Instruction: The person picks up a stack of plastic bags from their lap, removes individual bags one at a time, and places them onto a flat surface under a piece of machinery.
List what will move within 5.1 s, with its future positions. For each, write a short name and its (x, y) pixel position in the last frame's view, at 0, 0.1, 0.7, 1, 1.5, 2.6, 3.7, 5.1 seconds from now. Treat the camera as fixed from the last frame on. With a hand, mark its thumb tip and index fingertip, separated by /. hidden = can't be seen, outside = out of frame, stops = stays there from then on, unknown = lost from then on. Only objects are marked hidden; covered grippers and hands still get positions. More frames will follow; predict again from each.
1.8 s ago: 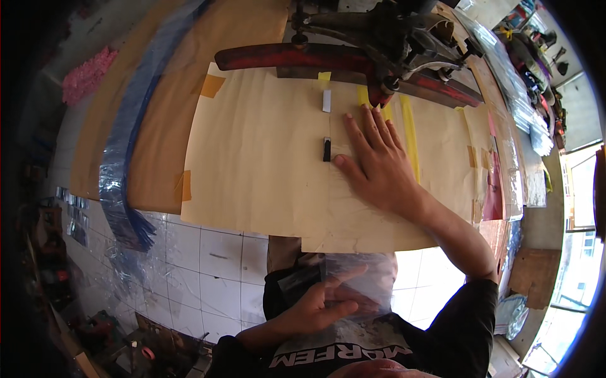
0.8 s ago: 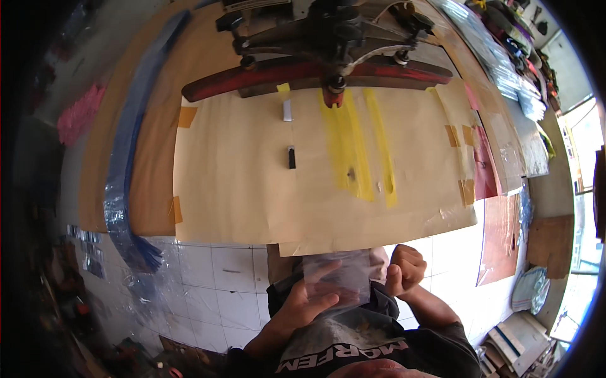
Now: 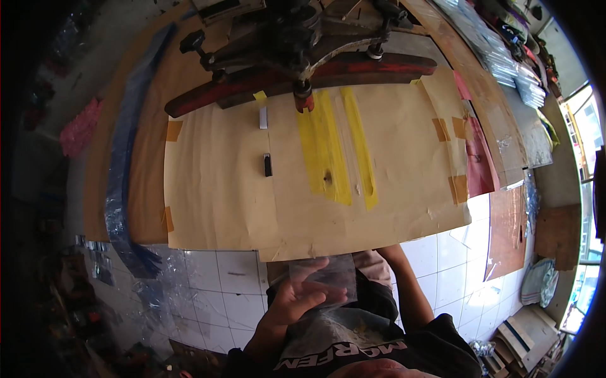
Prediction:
stack of clear plastic bags: (322, 281) (322, 280) (333, 281) (350, 304) (344, 305) (328, 257) (345, 301) (346, 303)
clear plastic bag: (350, 265) (352, 265) (360, 264) (348, 268) (348, 170) hidden hidden hidden
left hand: (321, 294)/(323, 258) (322, 294)/(323, 257) (334, 293)/(337, 256) (344, 333)/(361, 315) (333, 331)/(354, 326) (328, 250)/(334, 221) (354, 321)/(373, 296) (353, 318)/(372, 292)
right hand: (366, 230)/(365, 222) (372, 234)/(368, 225) (386, 245)/(373, 242) (367, 252)/(365, 244) (368, 110)/(346, 105) (364, 216)/(357, 216) (306, 221)/(303, 214) (310, 223)/(308, 210)

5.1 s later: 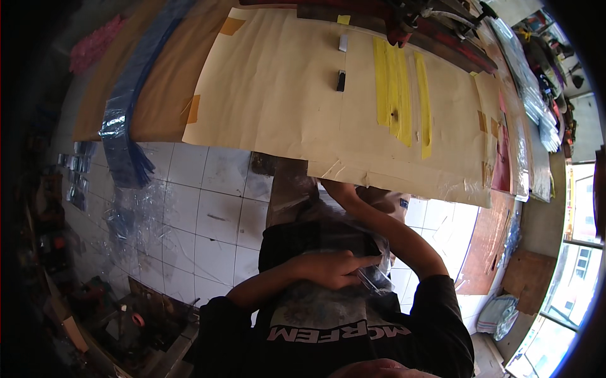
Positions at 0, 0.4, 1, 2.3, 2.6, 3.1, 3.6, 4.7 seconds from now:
stack of clear plastic bags: (355, 263) (355, 262) (355, 262) (361, 252) (361, 251) (359, 257) (345, 250) (351, 243)
clear plastic bag: hidden hidden hidden (545, 215) (448, 102) (384, 128) (379, 132) hidden
left hand: (359, 280)/(384, 256) (359, 280)/(384, 257) (357, 279)/(383, 259) (361, 263)/(372, 224) (353, 271)/(363, 231) (364, 280)/(379, 235) (352, 271)/(363, 226) (356, 262)/(369, 219)
right hand: (321, 177)/(322, 164) (320, 167)/(317, 161) (313, 182)/(311, 178) unknown

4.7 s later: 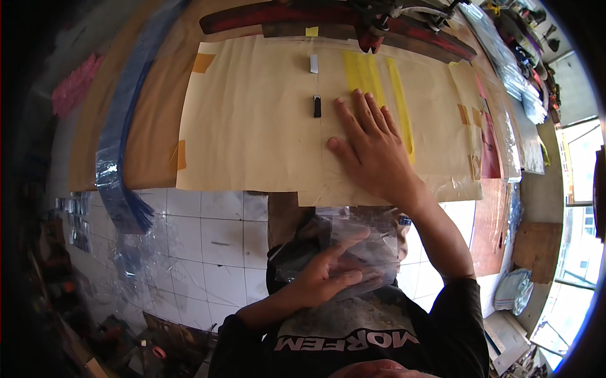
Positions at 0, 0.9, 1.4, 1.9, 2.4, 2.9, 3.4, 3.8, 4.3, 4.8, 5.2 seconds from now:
stack of clear plastic bags: (350, 257) (349, 246) (347, 243) (350, 247) (350, 246) (367, 257) (359, 272) (353, 263) (356, 244) (354, 246) (355, 249)
clear plastic bag: hidden (362, 166) (380, 192) (367, 176) (364, 150) (364, 155) (372, 127) (367, 145) (363, 136) (358, 131) (357, 129)
left hand: (358, 274)/(364, 232) (356, 264)/(360, 226) (354, 261)/(359, 224) (359, 264)/(364, 228) (355, 264)/(362, 226) (375, 273)/(390, 242) (361, 301)/(377, 287) (359, 283)/(374, 254) (366, 263)/(375, 227) (358, 270)/(373, 235) (357, 271)/(373, 244)

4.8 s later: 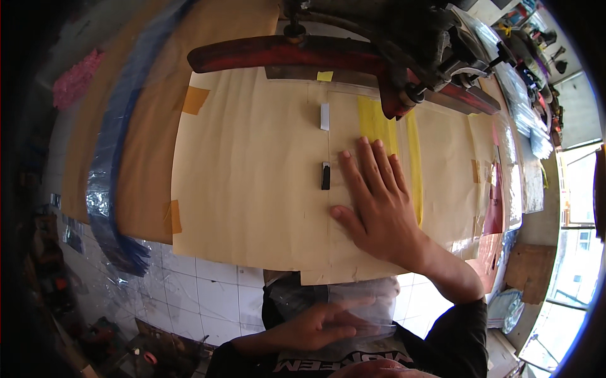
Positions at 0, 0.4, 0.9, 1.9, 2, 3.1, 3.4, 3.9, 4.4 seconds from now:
stack of clear plastic bags: (350, 308) (351, 311) (352, 312) (345, 307) (346, 307) (344, 302) (346, 301) (352, 310) (348, 322)
clear plastic bag: (367, 203) (367, 201) (366, 199) (364, 227) (366, 234) (372, 277) (367, 272) (378, 260) (407, 199)
left hand: (353, 332)/(370, 298) (351, 332)/(369, 305) (352, 332)/(370, 305) (353, 325)/(367, 294) (352, 324)/(367, 293) (345, 320)/(354, 287) (346, 314)/(355, 283) (363, 328)/(376, 301) (349, 344)/(367, 328)

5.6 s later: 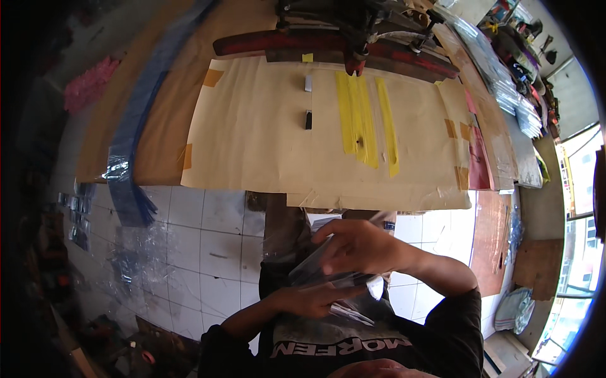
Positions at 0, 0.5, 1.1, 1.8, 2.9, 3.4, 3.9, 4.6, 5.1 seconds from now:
stack of clear plastic bags: (346, 295) (345, 286) (343, 258) (337, 255) (336, 255) (334, 252) (325, 253) (326, 253) (332, 249)
clear plastic bag: (320, 260) (357, 158) (347, 142) (345, 139) hidden (346, 144) (356, 202) (341, 200) (347, 143)
left hand: (326, 309)/(368, 283) (348, 312)/(369, 269) (351, 281)/(355, 225) (347, 283)/(353, 227) (347, 282)/(352, 230) (345, 276)/(349, 224) (335, 268)/(341, 227) (335, 267)/(338, 225) (336, 258)/(336, 214)
right hand: (329, 256)/(317, 246) (374, 159)/(372, 132) (325, 136)/(336, 101) (320, 133)/(330, 96) unknown

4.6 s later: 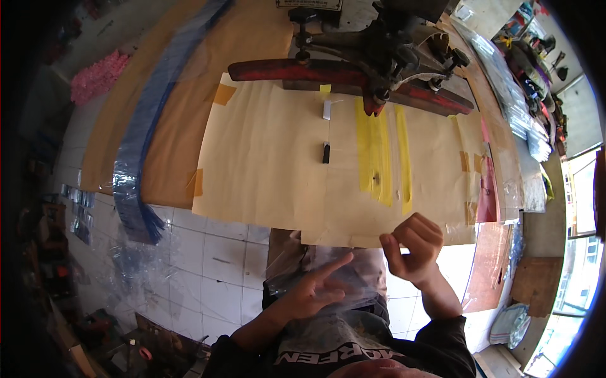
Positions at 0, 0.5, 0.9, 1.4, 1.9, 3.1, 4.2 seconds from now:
stack of clear plastic bags: (334, 282) (341, 279) (352, 285) (350, 308) (344, 297) (345, 280) (345, 280)
clear plastic bag: (355, 238) (364, 180) (364, 175) (367, 161) (365, 169) (362, 171) hidden
left hand: (343, 295)/(348, 255) (344, 288)/(347, 245) (373, 296)/(377, 250) (345, 336)/(370, 300) (353, 323)/(364, 277) (354, 299)/(365, 259) (355, 296)/(365, 257)
right hand: (386, 230)/(397, 241) (360, 190)/(362, 157) (355, 193)/(355, 156) (367, 137)/(372, 102) (344, 155)/(350, 120) (335, 167)/(347, 125) unknown

